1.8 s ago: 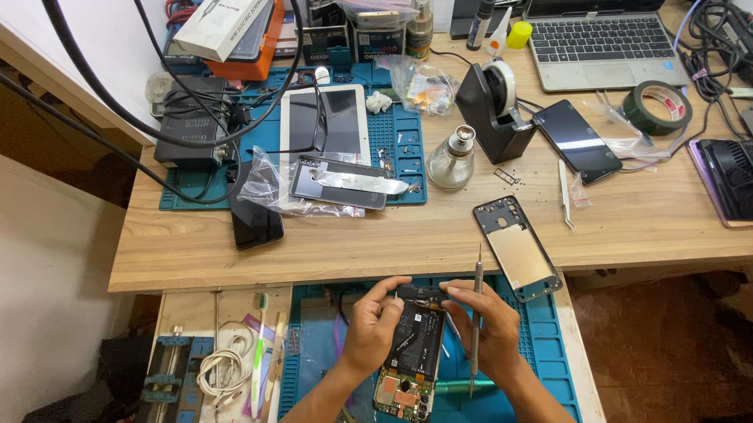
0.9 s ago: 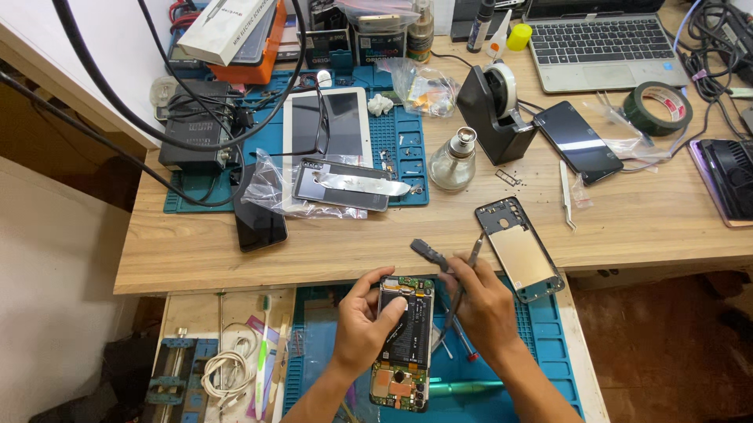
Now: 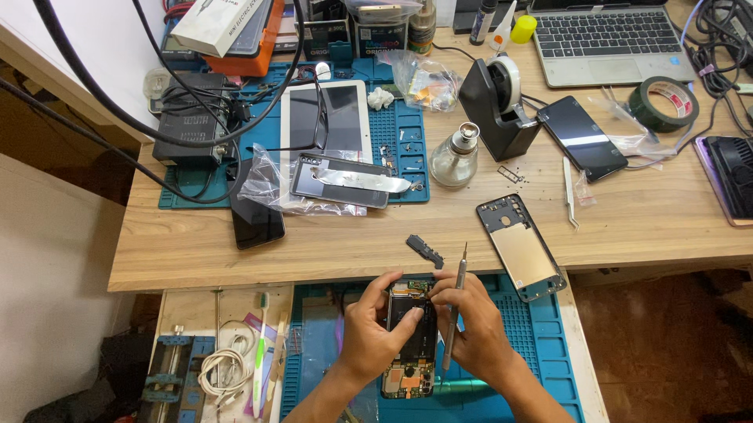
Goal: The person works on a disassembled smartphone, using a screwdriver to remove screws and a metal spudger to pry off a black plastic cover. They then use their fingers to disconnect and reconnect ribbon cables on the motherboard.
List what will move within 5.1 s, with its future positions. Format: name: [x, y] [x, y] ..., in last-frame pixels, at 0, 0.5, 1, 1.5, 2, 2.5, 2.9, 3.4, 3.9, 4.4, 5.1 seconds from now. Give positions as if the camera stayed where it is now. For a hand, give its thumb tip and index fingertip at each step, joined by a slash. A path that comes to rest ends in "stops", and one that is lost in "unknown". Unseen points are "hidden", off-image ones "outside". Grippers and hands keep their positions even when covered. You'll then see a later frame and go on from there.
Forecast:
opened smartphone with exposed board: [409, 338] [412, 340] [414, 343] [419, 343] [397, 326] [392, 322] [391, 323] [351, 310] [351, 308] [377, 324] [403, 340]
metal spudger: [455, 305] [468, 304] [466, 305] [472, 305] [545, 341] [494, 314] [493, 330] stops
left hand: [419, 312]/[404, 273] [421, 312]/[403, 270] [425, 317]/[415, 276] [426, 316]/[422, 282] [395, 302]/[386, 267] [387, 297]/[375, 262] [387, 298]/[377, 262] [342, 284]/[326, 251] [342, 280]/[326, 247] [374, 295]/[365, 262] [406, 313]/[404, 278]
right hand: [439, 304]/[435, 304] [441, 301]/[444, 297] [443, 302]/[441, 299] [446, 304]/[442, 300] [505, 352]/[518, 360] [484, 344]/[509, 344] [498, 343]/[511, 339] [467, 313]/[463, 303] [536, 302]/[542, 302] [528, 224]/[521, 212] [472, 287]/[463, 281]

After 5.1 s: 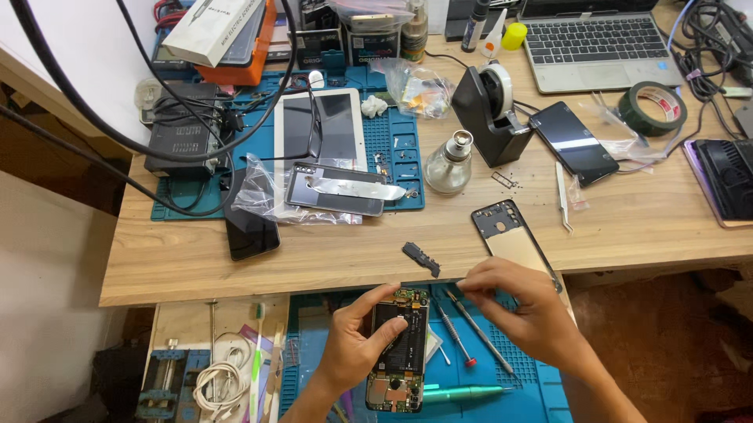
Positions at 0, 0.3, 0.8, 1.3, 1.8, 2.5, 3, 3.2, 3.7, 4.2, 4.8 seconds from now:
opened smartphone with exposed board: [400, 349] [407, 357] [409, 358] [410, 356] [411, 358] [411, 356] [412, 357] [413, 358] [413, 359] [413, 363] [414, 366]
left hand: [403, 322]/[400, 286] [413, 331]/[411, 295] [414, 334]/[414, 297] [414, 332]/[413, 296] [416, 333]/[417, 298] [418, 334]/[418, 297] [418, 334]/[418, 299] [419, 334]/[419, 298] [420, 336]/[419, 301] [422, 339]/[423, 302] [424, 341]/[424, 305]
right hand: [468, 295]/[459, 289] [453, 301]/[447, 290] [454, 307]/[447, 298] [453, 305]/[451, 298] [454, 304]/[445, 291] [460, 298]/[458, 287] [460, 298]/[459, 291] [461, 293]/[459, 289] [462, 291]/[458, 290] [436, 301]/[435, 301] [432, 306]/[431, 310]

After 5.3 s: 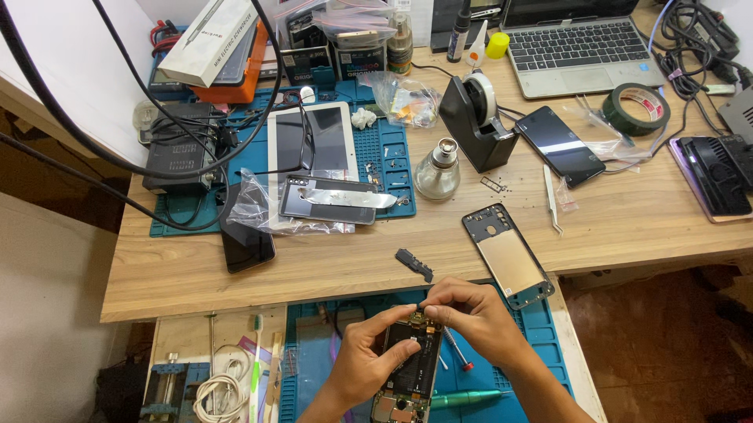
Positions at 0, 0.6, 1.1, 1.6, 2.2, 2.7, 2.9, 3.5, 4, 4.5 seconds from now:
left hand: [416, 344]/[417, 309] [417, 345]/[417, 310] [415, 343]/[413, 305] [412, 343]/[406, 300] [412, 346]/[399, 303] [415, 347]/[404, 311] [417, 348]/[406, 313] [407, 340]/[410, 328] [412, 347]/[415, 339] [412, 353]/[415, 342]
right hand: [426, 310]/[424, 314] [423, 313]/[419, 316] [424, 314]/[413, 311] [429, 314]/[420, 300] [431, 322]/[419, 310] [433, 323]/[426, 314] [436, 323]/[430, 317] [430, 336]/[425, 328] [429, 356]/[429, 340] [428, 353]/[425, 345]

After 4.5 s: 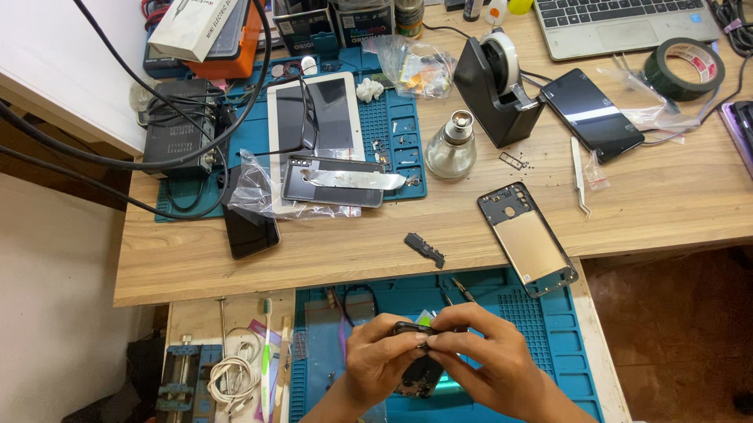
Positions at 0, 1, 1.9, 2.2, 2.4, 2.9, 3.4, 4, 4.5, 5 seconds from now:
tiny black phone component: hidden hidden [465, 305] [454, 297] [449, 303] [434, 303] [432, 311] [435, 312] [432, 316] [456, 298]
left hand: [419, 348]/[422, 337] [424, 345]/[426, 334] [422, 344]/[427, 332] [422, 332]/[424, 321] [423, 326]/[424, 320] [423, 328]/[424, 324] stops
right hand: [435, 351]/[432, 342] [449, 334]/[446, 334] [469, 310]/[470, 302] [469, 304]/[452, 297] [455, 302]/[450, 290] [441, 302]/[440, 298] [436, 312]/[435, 304] [441, 313]/[436, 302] [441, 319]/[437, 310] [463, 296]/[455, 295]

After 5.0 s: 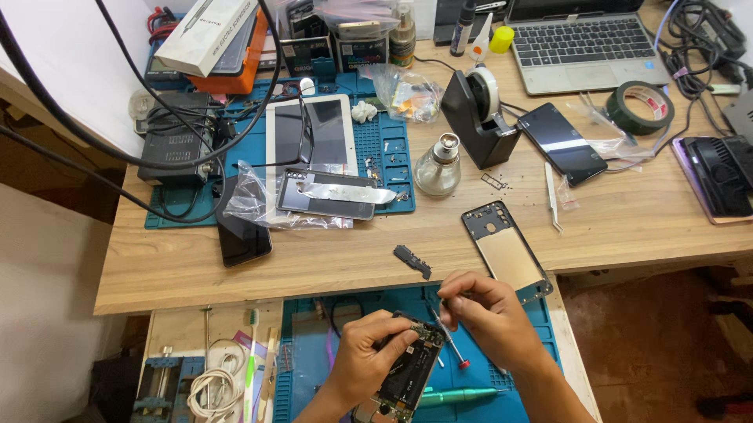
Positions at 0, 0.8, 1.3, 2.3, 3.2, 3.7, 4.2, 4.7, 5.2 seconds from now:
tiny black phone component: [444, 302] [447, 303] [421, 314] [430, 310] [422, 312] [420, 312] [432, 298] [433, 301] [427, 302]
right hand: [450, 300]/[443, 299] [453, 304]/[449, 292] [424, 317]/[421, 307] [436, 313]/[429, 283] [427, 312]/[425, 278] [425, 309]/[422, 292] [437, 302]/[436, 291] [435, 308]/[436, 291] [431, 307]/[426, 292]

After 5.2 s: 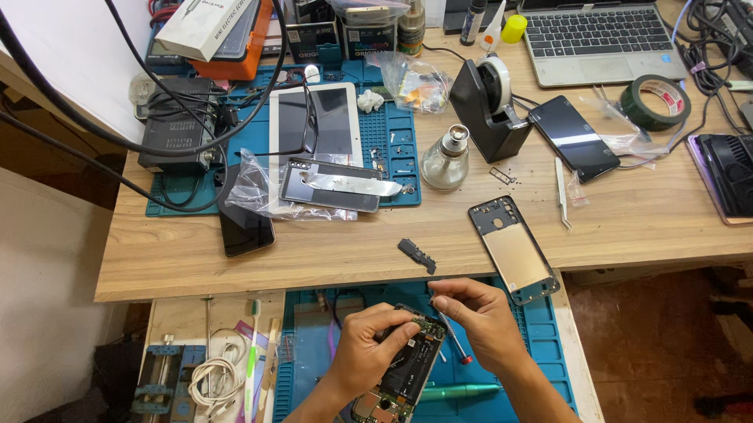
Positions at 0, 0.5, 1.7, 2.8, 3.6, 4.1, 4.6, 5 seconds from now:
tiny black phone component: [432, 296] [422, 309] [418, 317] [417, 317] hidden hidden hidden hidden
left hand: [417, 326]/[421, 321] [416, 323]/[419, 323] [417, 324]/[420, 320] [413, 320]/[417, 312] [408, 338]/[407, 325] [406, 340]/[405, 331] [401, 352]/[404, 340] [404, 351]/[403, 342]
right hand: [436, 302]/[431, 286] [429, 313]/[421, 304] [424, 322]/[417, 311] [425, 322]/[413, 309] [434, 336]/[429, 325] [439, 350]/[427, 345] [428, 364]/[423, 360] [432, 361]/[430, 355]

